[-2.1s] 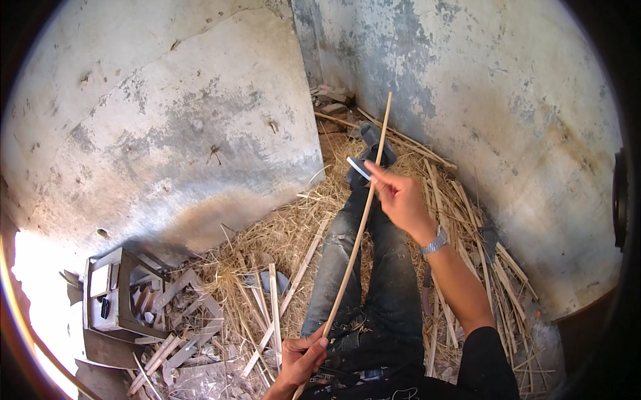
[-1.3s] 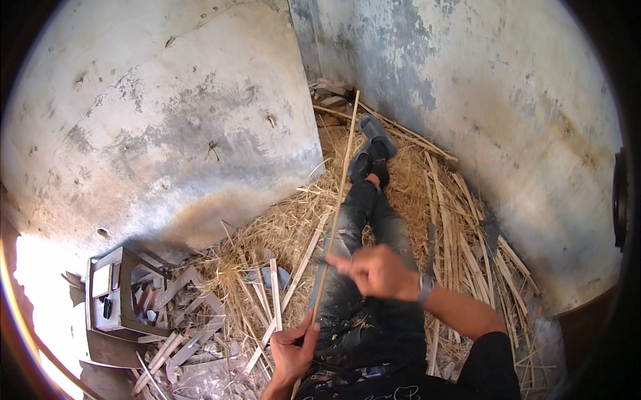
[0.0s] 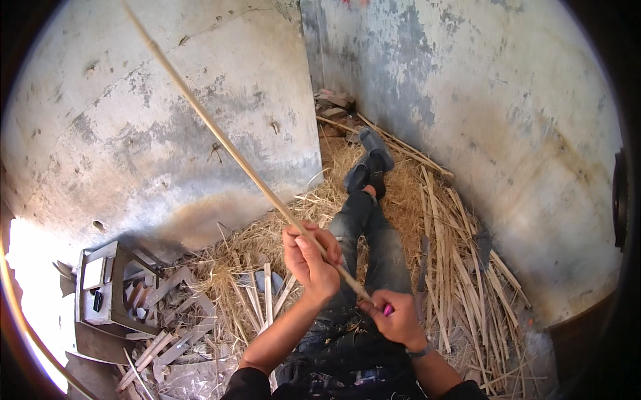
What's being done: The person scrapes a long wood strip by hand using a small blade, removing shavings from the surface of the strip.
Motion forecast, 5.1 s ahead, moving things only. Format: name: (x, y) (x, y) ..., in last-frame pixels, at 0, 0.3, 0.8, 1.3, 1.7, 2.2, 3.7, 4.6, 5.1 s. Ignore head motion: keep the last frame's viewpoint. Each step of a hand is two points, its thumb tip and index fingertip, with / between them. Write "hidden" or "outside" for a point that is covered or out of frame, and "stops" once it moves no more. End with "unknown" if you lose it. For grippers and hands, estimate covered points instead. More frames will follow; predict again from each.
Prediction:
long thin wood strip: (258, 183) (305, 259) (408, 266) (372, 217) (359, 219) (368, 223) (352, 228) (366, 229) (342, 225)
small knife with pink handle: (385, 308) (456, 273) (449, 280) (410, 289) (343, 308) (390, 222) (336, 271) (373, 242) (331, 300)
left hand: (298, 236)/(308, 221) (253, 266)/(220, 245) (319, 332)/(324, 335) (339, 307)/(349, 298) (335, 313)/(339, 293) (335, 318)/(335, 298) (314, 323)/(321, 318) (334, 314)/(346, 302) (316, 296)/(327, 310)
right hand: (364, 309)/(369, 306) (454, 272)/(458, 275) (457, 261)/(458, 260) (401, 284)/(396, 287) (343, 317)/(365, 314) (390, 232)/(405, 242) (340, 276)/(360, 276) (355, 242)/(362, 245) (333, 309)/(348, 303)

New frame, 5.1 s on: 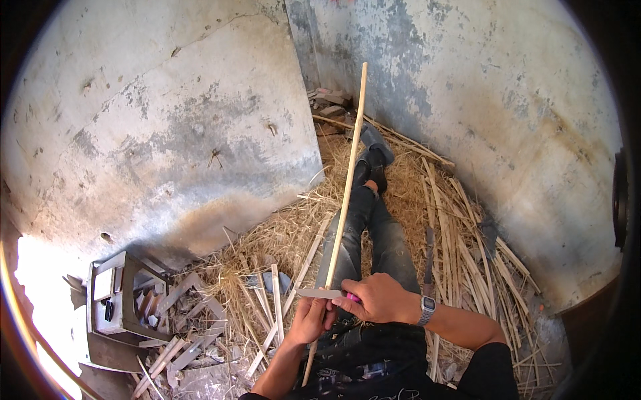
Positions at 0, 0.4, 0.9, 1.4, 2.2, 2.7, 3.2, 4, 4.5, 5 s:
long thin wood strip: (342, 220) (342, 234) (349, 236) (341, 226) (367, 235) (342, 235) (386, 217) (366, 210) stops
small knife with pink handle: (335, 294) (351, 264) (337, 304) (358, 254) (394, 175) (338, 276) (408, 192) hidden hidden (387, 211)
left hand: (320, 291)/(332, 305) (319, 296)/(326, 319) (321, 300)/(326, 325) (317, 291)/(324, 315) (329, 323)/(343, 304) (327, 300)/(339, 285) (334, 327)/(344, 309) (327, 318)/(336, 300) (325, 314)/(341, 303) (320, 325)/(343, 319)
right hand: (336, 303)/(351, 297) (348, 271)/(362, 270) (342, 307)/(361, 302) (358, 262)/(374, 263) (399, 182)/(402, 195) (345, 280)/(356, 282) (388, 201)/(391, 207) (358, 244)/(368, 248) (349, 272)/(362, 278) (374, 217)/(374, 220)

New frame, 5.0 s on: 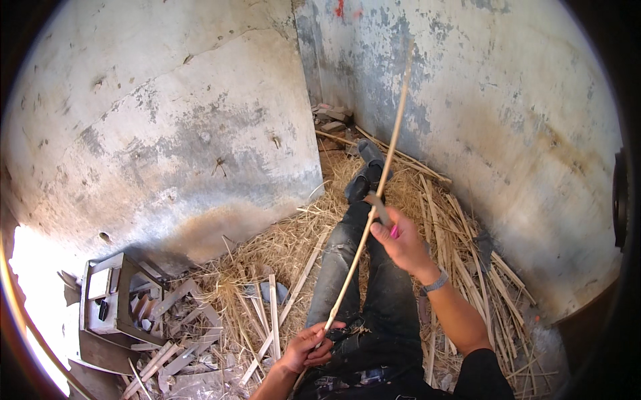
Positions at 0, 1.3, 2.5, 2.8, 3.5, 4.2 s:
long thin wood strip: (369, 222) (350, 242) (343, 242) (373, 249) (353, 245) (342, 249)
small knife with pink handle: (387, 220) (358, 260) (354, 245) (382, 208) (355, 249) (341, 262)
left hand: (319, 329)/(341, 324) (334, 303)/(338, 285) (327, 306)/(334, 282) (339, 333)/(343, 308) (327, 306)/(340, 288) (325, 308)/(333, 287)
right hand: (374, 225)/(374, 228) (368, 262)/(367, 277) (359, 249)/(365, 260) (385, 214)/(373, 221) (354, 252)/(360, 261) (347, 269)/(362, 276)

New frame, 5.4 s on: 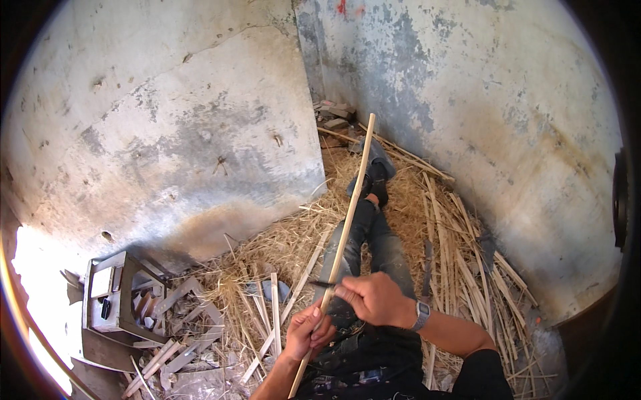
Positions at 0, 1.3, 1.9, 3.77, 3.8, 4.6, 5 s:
long thin wood strip: (340, 252) (343, 258) (345, 257) (365, 261) (365, 261) (346, 258) (354, 265)
small knife with pink handle: (332, 286) (347, 245) (349, 259) (385, 214) (385, 213) (374, 219) (370, 240)
left hand: (315, 308)/(333, 293) (315, 310)/(338, 308) (317, 310)/(323, 335) (343, 338)/(348, 309) (342, 338)/(347, 309) (329, 337)/(337, 313) (330, 326)/(344, 321)
right hand: (339, 291)/(353, 295) (353, 250)/(362, 262) (351, 264)/(362, 274) (373, 220)/(365, 232) (372, 219)/(366, 231) (352, 232)/(354, 224) (350, 253)/(350, 248)

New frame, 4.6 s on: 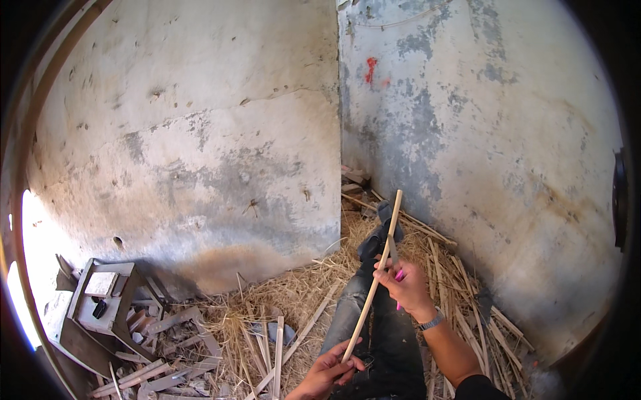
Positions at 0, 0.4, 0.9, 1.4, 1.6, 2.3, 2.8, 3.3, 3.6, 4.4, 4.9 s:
long thin wood strip: (372, 293) (376, 301) (403, 291) (392, 290) (375, 287) (383, 292) (395, 297) (383, 296) (366, 296) (365, 296) (364, 290)
small knife with pink handle: (396, 262) (391, 280) (429, 257) (407, 262) (371, 303) (393, 271) (416, 246) (389, 270) (364, 307) (373, 285) (373, 290)
left hand: (351, 360)/(357, 342) (351, 352)/(361, 350) (362, 373)/(362, 351) (357, 369)/(355, 350) (354, 352)/(348, 333) (356, 364)/(352, 344) (359, 374)/(356, 352) (355, 365)/(355, 344) (347, 351)/(349, 329) (346, 353)/(346, 332) (339, 345)/(345, 326)
right hand: (378, 272)/(379, 266) (375, 289)/(373, 287) (420, 255)/(418, 262) (421, 258)/(419, 271) (374, 308)/(377, 314) (400, 273)/(394, 291) (421, 248)/(416, 270) (398, 272)/(398, 284) (369, 309)/(373, 319) (378, 291)/(379, 300) (373, 298)/(376, 309)

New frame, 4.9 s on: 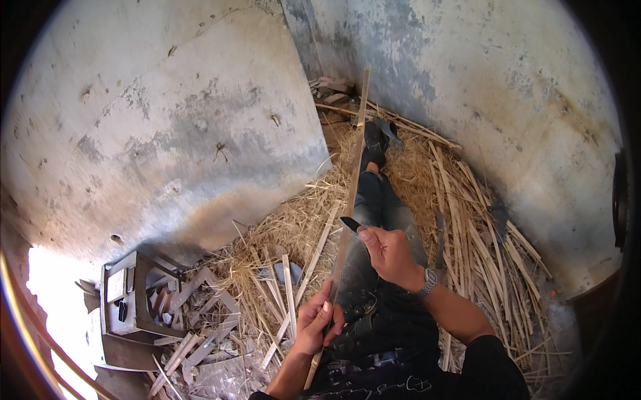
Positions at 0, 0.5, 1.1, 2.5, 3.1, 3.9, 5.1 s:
long thin wood strip: (347, 230) (342, 222) (375, 216) (358, 215) (350, 209) (385, 204) (353, 232)
small knife with pink handle: (359, 228) (331, 288) (369, 236) (351, 246) (334, 282) (408, 179) (362, 234)
left hand: (323, 304)/(330, 277) (288, 291)/(329, 268) (316, 299)/(353, 274) (341, 323)/(336, 294) (334, 302)/(342, 294) (329, 317)/(342, 306) (331, 292)/(341, 307)
right hand: (359, 239)/(366, 251) (345, 280)/(356, 284) (352, 252)/(358, 251) (363, 245)/(379, 255) (348, 282)/(364, 287) (390, 185)/(388, 198) (362, 241)/(375, 246)

